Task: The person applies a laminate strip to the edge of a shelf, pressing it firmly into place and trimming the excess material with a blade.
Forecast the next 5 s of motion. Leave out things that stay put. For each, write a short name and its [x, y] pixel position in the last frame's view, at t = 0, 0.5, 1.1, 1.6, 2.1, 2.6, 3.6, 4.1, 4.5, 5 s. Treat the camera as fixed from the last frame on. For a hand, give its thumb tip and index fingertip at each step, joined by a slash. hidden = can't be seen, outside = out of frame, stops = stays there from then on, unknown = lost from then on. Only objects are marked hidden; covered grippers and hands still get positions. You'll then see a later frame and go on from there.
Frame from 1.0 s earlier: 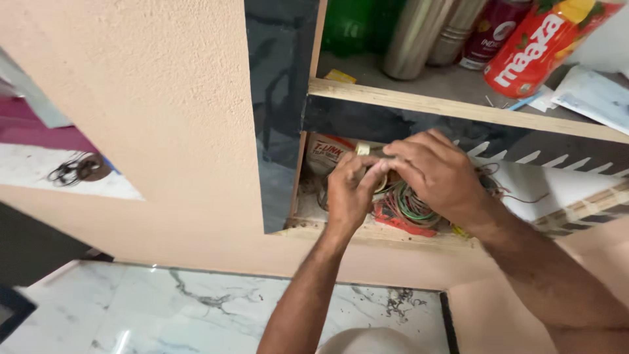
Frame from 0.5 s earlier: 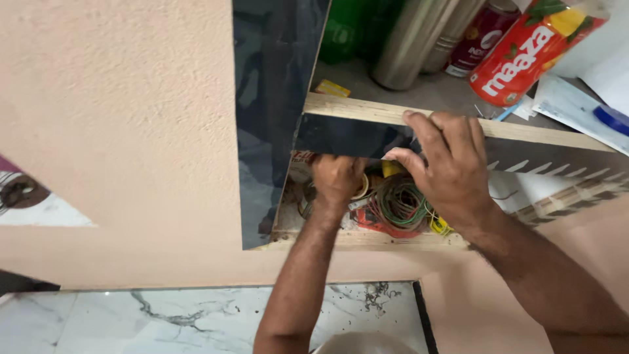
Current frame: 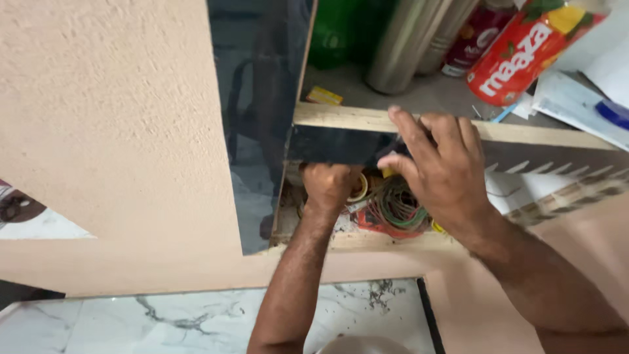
masking tape roll with yellow core: [358, 205] [355, 208] [333, 226] [309, 236] [303, 194] [301, 173] [334, 217] [349, 236] [343, 245] [345, 244]
piece of masking tape: hidden hidden [354, 221] [339, 228] [272, 181] [278, 166] [290, 138] stops
left hand: [364, 155]/[356, 150] [355, 231]/[336, 182] [343, 231]/[337, 221] [313, 221]/[287, 200] [272, 175]/[280, 164] [273, 159]/[280, 150] [315, 155]/[332, 139] [357, 254]/[336, 202] [358, 252]/[350, 221] [327, 228]/[325, 222]
right hand: [382, 168]/[394, 114] [370, 219]/[369, 193] [371, 226]/[374, 215] [364, 242]/[362, 233] [273, 188]/[260, 173] [267, 159]/[256, 106] [309, 141]/[321, 109] [363, 237]/[360, 219] [373, 235]/[373, 228] [378, 249]/[380, 239]

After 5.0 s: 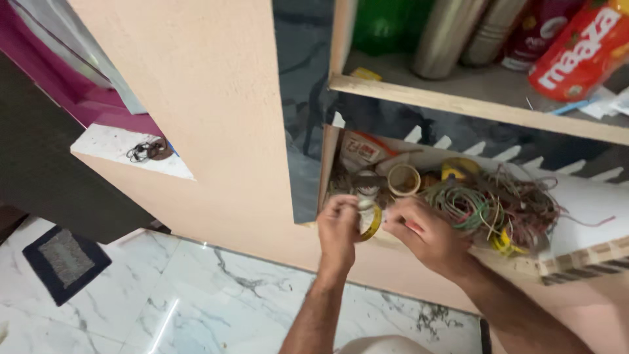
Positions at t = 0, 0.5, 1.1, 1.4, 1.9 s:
masking tape roll with yellow core: [367, 220] [348, 162] [370, 150] hidden hidden
piece of masking tape: hidden [358, 145] [365, 135] [368, 130] [373, 123]
left hand: [353, 201]/[354, 197] [353, 148]/[351, 147] [356, 129]/[359, 131] [376, 122]/[388, 119] [376, 123]/[404, 99]
right hand: [390, 224]/[394, 215] [361, 148]/[357, 134] [349, 131]/[339, 118] [356, 125]/[359, 80] [362, 132]/[372, 87]

